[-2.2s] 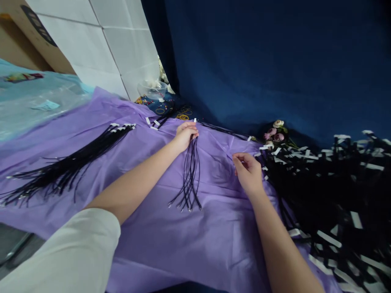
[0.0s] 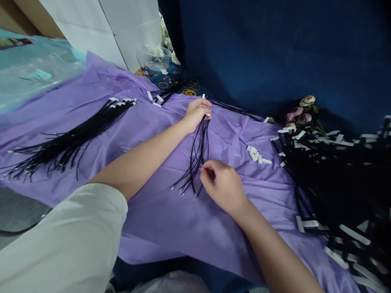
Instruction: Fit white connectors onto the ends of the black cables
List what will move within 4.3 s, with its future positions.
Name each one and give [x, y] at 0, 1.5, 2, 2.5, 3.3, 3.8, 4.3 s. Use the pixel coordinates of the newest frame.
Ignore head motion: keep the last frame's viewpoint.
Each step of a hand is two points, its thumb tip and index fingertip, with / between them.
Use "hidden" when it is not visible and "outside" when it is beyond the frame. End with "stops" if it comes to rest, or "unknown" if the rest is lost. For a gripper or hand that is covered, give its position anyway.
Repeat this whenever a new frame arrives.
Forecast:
bunch of black cables with white connector: [199, 151] [201, 150] [201, 151] [212, 160] [230, 155] [235, 152] [227, 173]
left hand: [211, 111]/[211, 106] [209, 111]/[210, 103] [209, 114]/[209, 103] [240, 105]/[243, 82] [223, 101]/[223, 94] [221, 109]/[221, 113] [225, 125]/[227, 122]
right hand: [205, 170]/[204, 173] [215, 164]/[212, 161] [222, 161]/[221, 161] [226, 149]/[226, 138] [234, 156]/[228, 146] [243, 152]/[239, 141] [230, 161]/[227, 150]

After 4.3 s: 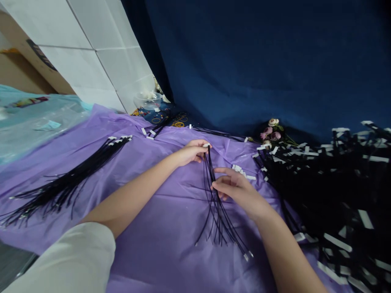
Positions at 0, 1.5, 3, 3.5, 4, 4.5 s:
bunch of black cables with white connector: [214, 195] [198, 179] [195, 178] stops
left hand: [209, 151]/[211, 148] [207, 138]/[206, 148] stops
right hand: [212, 184]/[211, 173] [229, 206]/[219, 180] [227, 191]/[224, 160] [221, 206]/[215, 181] [222, 201]/[218, 178] [222, 199]/[220, 181]

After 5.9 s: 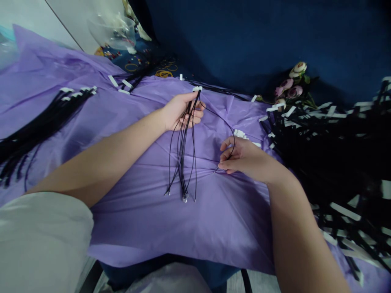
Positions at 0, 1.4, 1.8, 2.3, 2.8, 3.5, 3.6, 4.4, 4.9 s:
bunch of black cables with white connector: [183, 146] [183, 146] [183, 145] [182, 145] [182, 145] [182, 145] [183, 146] [194, 163] [196, 184]
left hand: [201, 93]/[202, 106] [201, 93]/[203, 106] [202, 93]/[203, 105] [201, 92]/[203, 105] [201, 92]/[203, 105] [202, 93]/[204, 106] [202, 93]/[204, 106] [215, 112]/[219, 115] [221, 110]/[228, 126]
right hand: [220, 168]/[223, 152] [221, 168]/[222, 152] [220, 166]/[221, 151] [219, 171]/[218, 154] [220, 168]/[221, 153] [223, 169]/[223, 151] [224, 167]/[224, 146] [238, 132]/[237, 131] [247, 136]/[245, 135]

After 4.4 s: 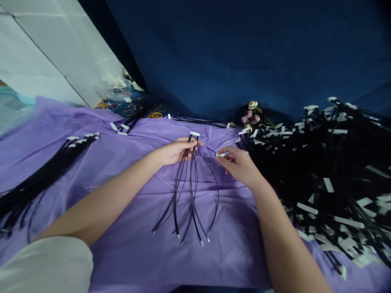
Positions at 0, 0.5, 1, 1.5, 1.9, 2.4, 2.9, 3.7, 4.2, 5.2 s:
bunch of black cables with white connector: [186, 187] [190, 206] [197, 216] [195, 212] [196, 212] [195, 214] [194, 213] stops
small white connector: [221, 155] [221, 154] [219, 153] [207, 153] stops
left hand: [198, 143]/[202, 144] [202, 141]/[210, 152] [199, 157]/[208, 155] [205, 148]/[205, 153] stops
right hand: [217, 156]/[218, 155] [226, 157]/[225, 157] [221, 162]/[219, 160] [210, 156]/[205, 152] [207, 162]/[203, 161] [205, 172]/[197, 172] [203, 172]/[196, 175] [203, 179]/[196, 176] [200, 177]/[199, 182] [219, 155]/[220, 155]

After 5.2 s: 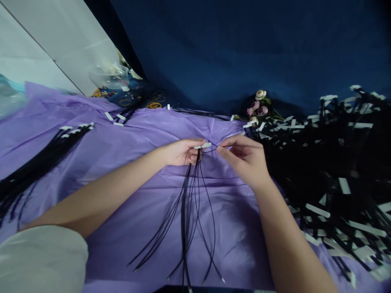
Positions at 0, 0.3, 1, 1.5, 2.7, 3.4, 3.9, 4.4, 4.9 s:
right hand: [220, 149]/[222, 150] [261, 127]/[261, 124] [213, 147]/[211, 149] [211, 150]/[207, 152] [210, 151]/[210, 168] [212, 153]/[216, 165] [214, 154]/[219, 162] stops

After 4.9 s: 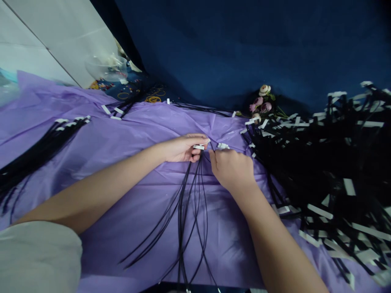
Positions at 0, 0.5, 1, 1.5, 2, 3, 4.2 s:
right hand: [213, 152]/[218, 160] [212, 152]/[218, 160] [212, 152]/[217, 160] [212, 152]/[216, 160] [213, 149]/[219, 153] [201, 169]/[198, 171] [205, 164]/[206, 167]

